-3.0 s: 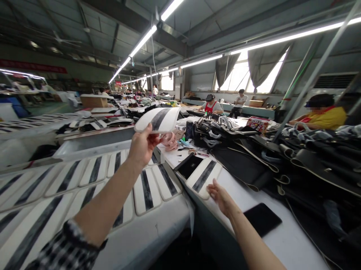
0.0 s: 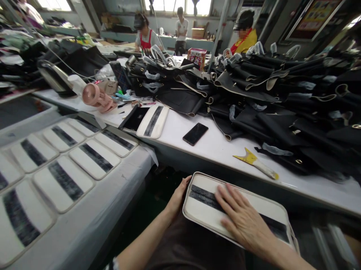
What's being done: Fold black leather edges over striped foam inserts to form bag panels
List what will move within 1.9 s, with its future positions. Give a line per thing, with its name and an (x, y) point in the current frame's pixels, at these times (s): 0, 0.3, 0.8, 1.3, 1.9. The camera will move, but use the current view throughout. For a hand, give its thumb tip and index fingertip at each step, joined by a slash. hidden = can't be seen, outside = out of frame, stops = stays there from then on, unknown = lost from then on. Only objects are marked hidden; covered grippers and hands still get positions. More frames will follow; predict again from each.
white foam insert with black stripe: (236, 212) (239, 213) (242, 214) stops
black leather bag body: (237, 219) (240, 219) (243, 220) stops
right hand: (224, 218)/(216, 196) (214, 213)/(206, 192) (207, 209)/(203, 188) (200, 202)/(199, 184) (199, 204)/(198, 185)

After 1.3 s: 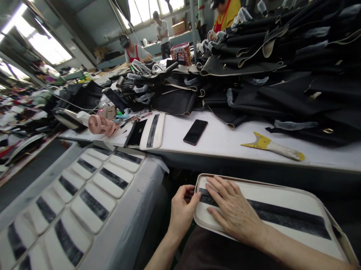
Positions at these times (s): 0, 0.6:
left hand: (199, 193)/(197, 189) (195, 199)/(198, 199)

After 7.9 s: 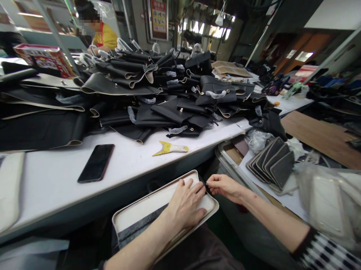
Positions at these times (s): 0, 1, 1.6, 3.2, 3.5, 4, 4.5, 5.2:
white foam insert with black stripe: (164, 214) (167, 214) (169, 210) (174, 203) (174, 209) (172, 211) (168, 213) (163, 217)
black leather bag body: (165, 221) (170, 219) (172, 216) (174, 205) (176, 210) (173, 217) (170, 219) (165, 223)
left hand: (208, 209)/(206, 192) (170, 208)/(170, 194) (179, 194)/(178, 196) (180, 190)/(187, 175) (181, 190)/(186, 179) (156, 196)/(155, 192) (139, 205)/(140, 201) (130, 212)/(132, 206)
right hand: (206, 183)/(210, 186) (200, 189)/(205, 183) (187, 177)/(197, 181) (164, 171)/(168, 176) (157, 168)/(163, 181) (156, 178)/(162, 188) (153, 186)/(163, 193) (140, 196)/(150, 200)

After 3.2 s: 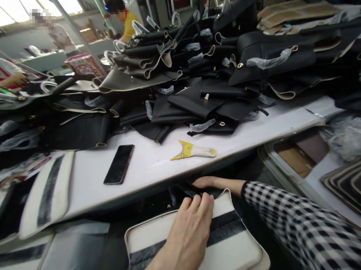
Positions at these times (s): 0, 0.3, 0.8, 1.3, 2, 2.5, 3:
white foam insert with black stripe: (193, 240) (193, 247) (191, 245) (185, 250) (179, 255) (169, 257) (178, 263)
black leather bag body: (194, 235) (196, 251) (192, 255) (187, 260) (180, 264) (171, 266) outside
left hand: (203, 220)/(213, 197) (203, 225)/(211, 206) (170, 222)/(169, 216) (150, 232)/(152, 224) (139, 240)/(142, 229) (130, 244)/(135, 233) (138, 239)/(134, 233)
right hand: (184, 179)/(189, 186) (173, 180)/(182, 196) (172, 193)/(182, 202) (168, 203)/(182, 209) (154, 215)/(168, 215) (140, 227)/(148, 227) (141, 234)/(143, 226)

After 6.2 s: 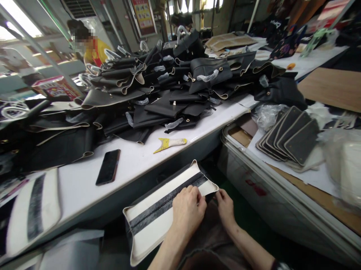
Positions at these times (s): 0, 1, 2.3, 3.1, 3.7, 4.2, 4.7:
black leather bag body: (171, 214) (173, 215) (170, 219) (168, 221) (169, 218) stops
left hand: (200, 197)/(199, 201) (186, 212)/(187, 217) (157, 249)/(157, 247) (159, 246)/(158, 246) (157, 238)/(156, 248) (151, 244)/(151, 245) (138, 254)/(136, 258)
right hand: (218, 193)/(216, 192) (206, 216)/(202, 200) (181, 237)/(171, 225) (172, 238)/(162, 241) (183, 239)/(174, 229) (170, 247)/(163, 235) (157, 256)/(149, 246)

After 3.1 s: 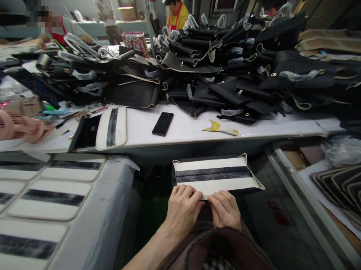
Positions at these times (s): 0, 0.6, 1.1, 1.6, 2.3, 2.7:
black leather bag body: (215, 187) (215, 185) (215, 185) (213, 184) (216, 180) (216, 177)
left hand: (202, 200)/(200, 199) (203, 194)/(200, 199) (196, 195)/(197, 195) (183, 195)/(182, 196) (189, 193)/(203, 166) (214, 198)/(227, 162)
right hand: (214, 200)/(208, 198) (221, 207)/(220, 195) (207, 206)/(205, 194) (195, 205)/(192, 195) unknown

